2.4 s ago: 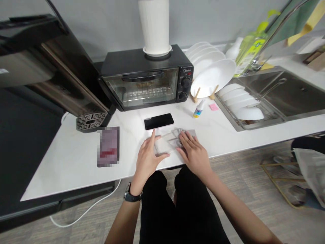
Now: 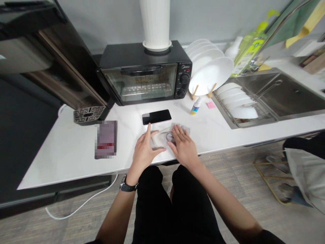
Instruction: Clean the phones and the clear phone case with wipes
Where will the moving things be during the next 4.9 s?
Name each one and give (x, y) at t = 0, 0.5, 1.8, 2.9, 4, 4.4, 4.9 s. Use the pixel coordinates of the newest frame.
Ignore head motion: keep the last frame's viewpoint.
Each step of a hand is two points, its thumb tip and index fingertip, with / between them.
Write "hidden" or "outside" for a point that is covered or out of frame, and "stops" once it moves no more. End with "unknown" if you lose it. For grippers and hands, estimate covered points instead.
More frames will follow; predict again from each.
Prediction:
grey cleaning wipe: (175, 134) (177, 134) (162, 134) (177, 132) (177, 132) (173, 139) (172, 140)
clear phone case: (165, 137) (167, 136) (172, 133) (165, 135) (166, 137) (167, 135) (168, 136)
right hand: (167, 143)/(170, 130) (168, 145)/(172, 130) (156, 144)/(164, 129) (166, 144)/(175, 127) (167, 148)/(174, 131) (164, 154)/(168, 137) (166, 155)/(169, 138)

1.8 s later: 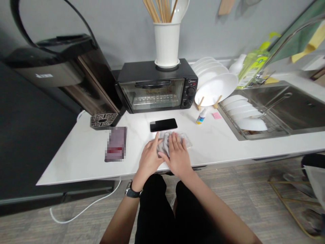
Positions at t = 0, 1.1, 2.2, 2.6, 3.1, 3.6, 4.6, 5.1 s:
grey cleaning wipe: (168, 142) (182, 140) (182, 141) (178, 148) (178, 149) (183, 145) (185, 143) (177, 143)
clear phone case: (178, 142) (171, 142) (171, 145) (173, 143) (174, 143) (173, 145) stops
right hand: (161, 151)/(170, 137) (171, 152)/(180, 136) (172, 156)/(180, 140) (169, 162)/(174, 145) (171, 163)/(175, 146) (173, 158)/(177, 144) (171, 155)/(178, 141) (167, 158)/(174, 142)

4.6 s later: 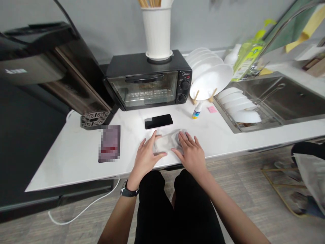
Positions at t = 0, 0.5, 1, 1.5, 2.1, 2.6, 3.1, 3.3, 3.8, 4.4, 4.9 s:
grey cleaning wipe: (180, 138) (172, 140) (158, 151) (171, 150) (170, 140) (159, 150) (191, 141) (204, 135) (173, 148) (182, 136) (192, 135)
clear phone case: (169, 141) (167, 141) (170, 141) (169, 141) (167, 142) (172, 141) (177, 142) (192, 139) (197, 135) stops
lilac smartphone with black screen: (158, 121) (158, 121) (158, 121) (158, 121) (158, 121) (158, 121) (158, 121) (159, 121) (159, 124) (162, 142) (167, 149)
left hand: (164, 152)/(157, 130) (164, 152)/(157, 130) (163, 152)/(157, 131) (163, 152)/(158, 131) (164, 152)/(158, 130) (162, 153)/(159, 131) (160, 145)/(161, 141) (158, 132)/(152, 120) (156, 131)/(154, 125) (162, 152)/(156, 139) (160, 159)/(161, 144)
right hand: (168, 152)/(174, 137) (163, 155)/(170, 138) (158, 167)/(162, 144) (164, 162)/(166, 143) (163, 158)/(169, 138) (160, 163)/(160, 144) (192, 142)/(186, 137) (203, 134)/(201, 133) (178, 150)/(172, 145) (172, 138)/(176, 136) (191, 139)/(187, 134)

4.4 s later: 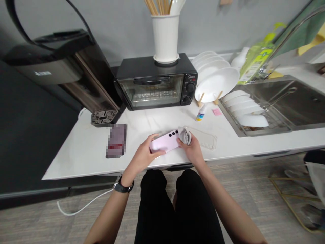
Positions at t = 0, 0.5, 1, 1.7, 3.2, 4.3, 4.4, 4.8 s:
grey cleaning wipe: (185, 136) (195, 136) (164, 141) (158, 152) (159, 152) (159, 152) (170, 151) (158, 151)
lilac smartphone with black screen: (166, 142) (170, 148) (170, 145) stops
left hand: (165, 151)/(160, 138) (163, 158)/(164, 143) (162, 157)/(157, 134) (159, 159)/(154, 135) stops
right hand: (176, 138)/(179, 136) (194, 139)/(191, 135) (156, 160)/(157, 145) (158, 170)/(157, 154) (154, 172)/(155, 154) (153, 173)/(155, 154) (164, 171)/(163, 154) (152, 169)/(153, 152)

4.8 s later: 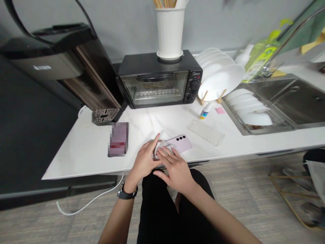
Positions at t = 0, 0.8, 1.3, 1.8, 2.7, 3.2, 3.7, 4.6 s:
grey cleaning wipe: (161, 150) (176, 149) (172, 147) (169, 148) (167, 139) (178, 135) (177, 137) hidden
left hand: (164, 158)/(160, 133) (165, 158)/(160, 133) (165, 158)/(160, 134) (164, 157)/(160, 133) (164, 157)/(161, 134) (164, 157)/(161, 134) (163, 157)/(161, 134) (164, 154)/(163, 140)
right hand: (156, 169)/(157, 151) (171, 166)/(170, 149) (166, 168)/(166, 150) (163, 170)/(164, 151) (158, 160)/(162, 143) (162, 158)/(168, 140) (163, 156)/(169, 139) (177, 154)/(176, 140)

